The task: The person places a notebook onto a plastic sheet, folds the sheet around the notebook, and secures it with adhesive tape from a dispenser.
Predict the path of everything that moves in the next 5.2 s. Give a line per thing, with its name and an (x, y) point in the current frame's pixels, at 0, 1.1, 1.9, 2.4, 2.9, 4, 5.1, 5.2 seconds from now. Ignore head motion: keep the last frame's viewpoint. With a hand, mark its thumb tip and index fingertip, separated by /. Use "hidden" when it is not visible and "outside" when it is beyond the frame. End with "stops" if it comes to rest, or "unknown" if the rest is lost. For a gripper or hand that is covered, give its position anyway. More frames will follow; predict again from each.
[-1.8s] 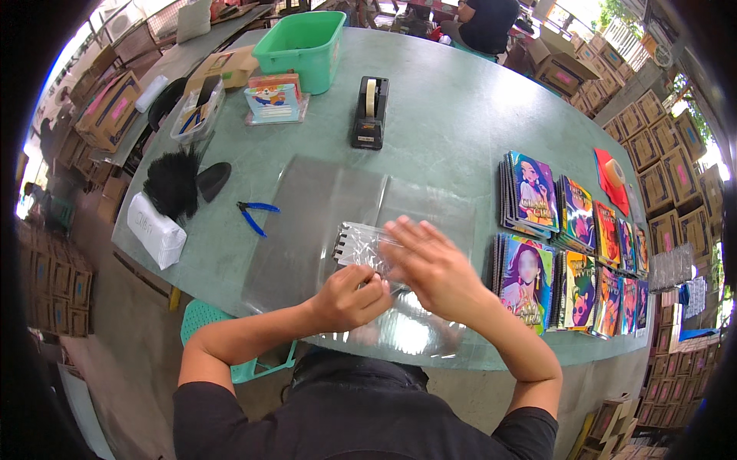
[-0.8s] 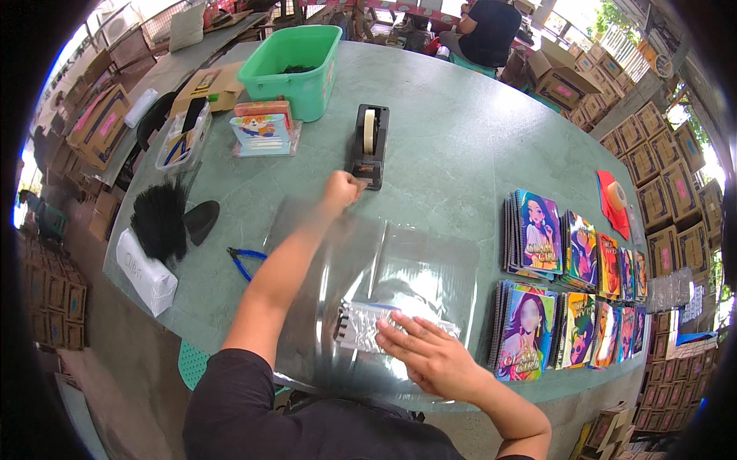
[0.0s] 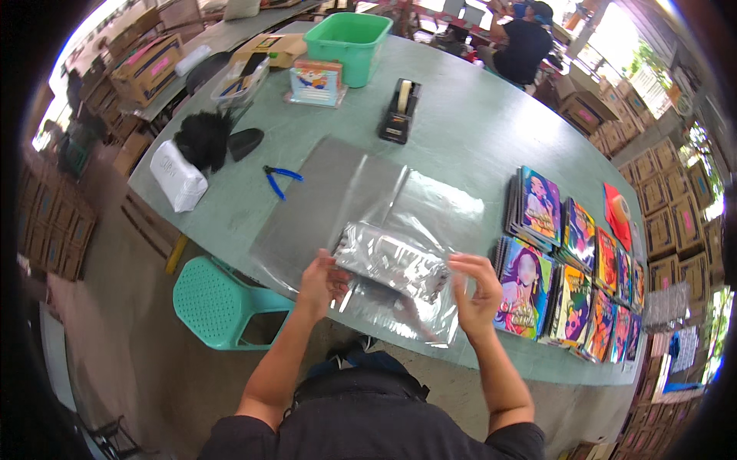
plastic-wrapped pack of notebooks: (389, 262) (646, 351) stops
stack of blue-backed spiral notebooks: hidden hidden hidden (602, 273) (589, 317) (624, 329) (615, 339) (618, 343)
left hand: (335, 257)/(343, 257) (612, 357)/(616, 348) (534, 212)/(522, 199) (595, 299)/(594, 292) (586, 299)/(587, 295) (590, 251)/(597, 233) (611, 275)/(614, 259) (606, 275)/(610, 259)
right hand: (450, 279)/(440, 265) (648, 364)/(642, 361) (642, 373)/(642, 377) (604, 283)/(597, 276) (604, 315)/(597, 308) (631, 342)/(629, 326) (622, 345)/(621, 331) (629, 349)/(626, 336)

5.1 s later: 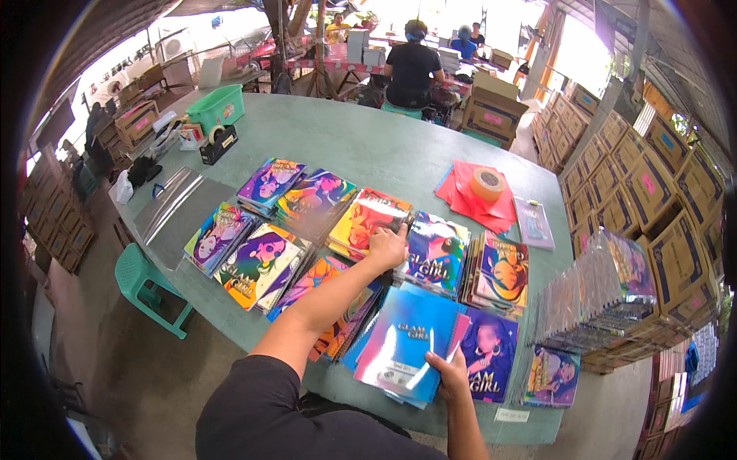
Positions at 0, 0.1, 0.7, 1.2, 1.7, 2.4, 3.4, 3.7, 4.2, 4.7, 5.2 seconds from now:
stack of blue-backed spiral notebooks: (408, 343) (422, 352) (486, 374) (477, 372) (475, 375) (486, 379) (481, 397) (478, 396) (506, 421) (385, 387) (162, 331)
left hand: (402, 249)/(403, 227) (398, 251)/(407, 231) (421, 240)/(423, 226) (409, 250)/(396, 237) (525, 295)/(516, 276) (440, 409)/(454, 379) (489, 349)/(489, 333) (507, 334)/(504, 322) (469, 317)/(466, 297) (295, 440)/(317, 432) (143, 322)/(152, 312)
right hand: (428, 356)/(438, 336) (453, 367)/(459, 345) (512, 387)/(508, 370) (500, 390)/(504, 371) (494, 391)/(498, 378) (510, 381)/(503, 369) (511, 409)/(503, 390) (497, 407)/(503, 388) (495, 432)/(497, 417) (403, 406)/(410, 387) (173, 324)/(184, 322)

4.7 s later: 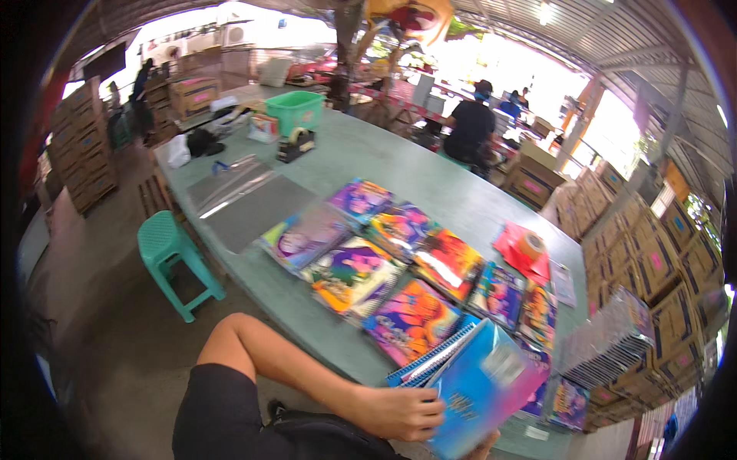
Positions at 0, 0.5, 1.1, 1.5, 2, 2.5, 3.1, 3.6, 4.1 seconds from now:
stack of blue-backed spiral notebooks: (478, 389) (229, 323) (232, 204) (237, 191) (237, 198) (229, 193) (241, 220) (261, 212) (260, 209)
left hand: (410, 434)/(437, 423) (197, 296)/(202, 287) (207, 192)/(212, 174) (210, 169)/(228, 159) (213, 187)/(230, 170) (210, 179)/(226, 156) (220, 198)/(233, 184) (216, 196)/(235, 199) (224, 197)/(234, 206)
right hand: (473, 412)/(473, 399) (237, 308)/(244, 309) (223, 198)/(250, 189) (220, 180)/(259, 177) (217, 180)/(248, 171) (212, 179)/(245, 165) (228, 204)/(250, 192) (230, 206)/(245, 218) (275, 221)/(288, 221)

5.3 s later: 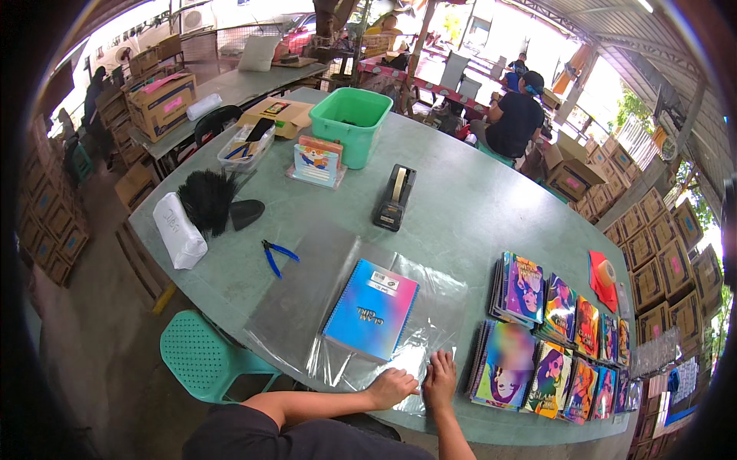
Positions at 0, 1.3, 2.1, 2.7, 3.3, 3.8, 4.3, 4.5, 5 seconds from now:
clear plastic sheet: (363, 313) (378, 316) (362, 311) (360, 309) (371, 311) (343, 304) (344, 306) (349, 304) (373, 316)
left hand: (416, 394)/(407, 389) (423, 296)/(419, 264) (396, 296)/(410, 292) (333, 268)/(340, 259) (420, 283)/(432, 272) (331, 243)/(331, 235) (316, 289)/(315, 282) (326, 292)/(323, 297) (372, 330)/(360, 328)
right hand: (430, 368)/(435, 357) (362, 326)/(369, 327) (359, 350)/(373, 327) (377, 313)/(393, 302) (361, 310)/(387, 295) (365, 308)/(391, 292) (365, 304)/(387, 287) (372, 315)/(386, 285) (376, 337)/(386, 291)

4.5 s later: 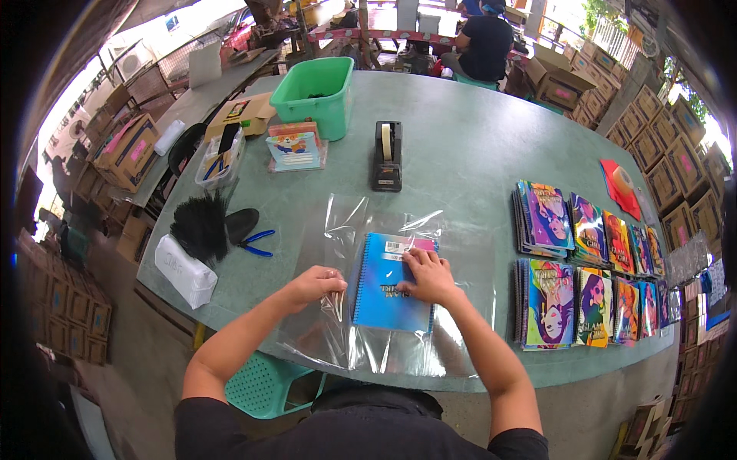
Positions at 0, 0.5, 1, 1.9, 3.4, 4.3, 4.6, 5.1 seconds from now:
stack of blue-backed spiral notebooks: (395, 283) (402, 285) (403, 285) (401, 283) (413, 283) (414, 282) (413, 278) (411, 286)
clear plastic sheet: (374, 285) (403, 289) (404, 289) (401, 286) (413, 285) (412, 284) (412, 281) (408, 290)
left hand: (346, 282)/(345, 287) (406, 304)/(393, 304) (407, 310)/(394, 308) (391, 211)/(382, 213) (401, 331)/(420, 287) (405, 272)/(415, 269) (370, 357)/(402, 356) (412, 279)/(412, 269)
right hand: (401, 288)/(406, 252) (412, 310)/(408, 258) (420, 304)/(407, 279) (410, 298)/(425, 246) (444, 317)/(467, 295) (426, 307)/(414, 280) (431, 306)/(421, 286) (427, 306)/(408, 287)

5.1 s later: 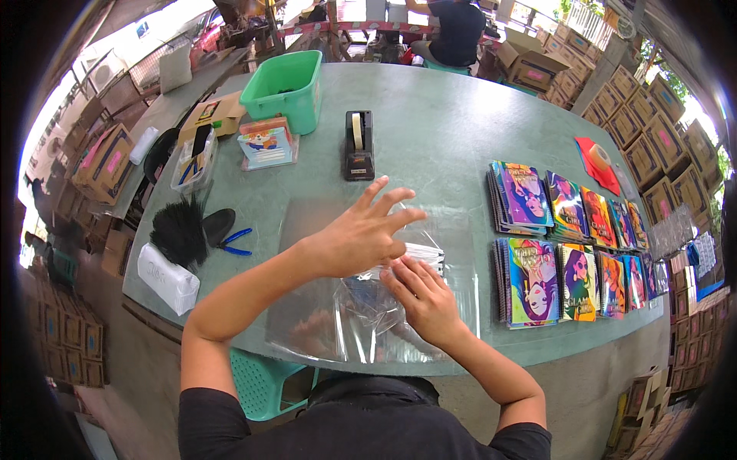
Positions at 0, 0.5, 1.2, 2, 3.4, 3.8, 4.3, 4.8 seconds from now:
stack of blue-backed spiral notebooks: (389, 271) (394, 263) (384, 262) (383, 268) (386, 267) (393, 274) (405, 276) (403, 278)
clear plastic sheet: (387, 276) (394, 263) (384, 262) (383, 268) (382, 268) (393, 268) (404, 274) (403, 276)
left hand: (390, 264)/(389, 254) (392, 288)/(384, 259) (363, 292)/(379, 280) (361, 148)/(358, 157) (424, 303)/(430, 288) (369, 246)/(378, 241) (407, 293)/(403, 261) (407, 306)/(408, 287)
right hand: (408, 290)/(387, 272) (400, 300)/(391, 276) (411, 291)/(395, 263) (406, 297)/(379, 266) (416, 280)/(419, 204) (419, 269)/(423, 241) (426, 310)/(451, 276) (433, 304)/(437, 278)

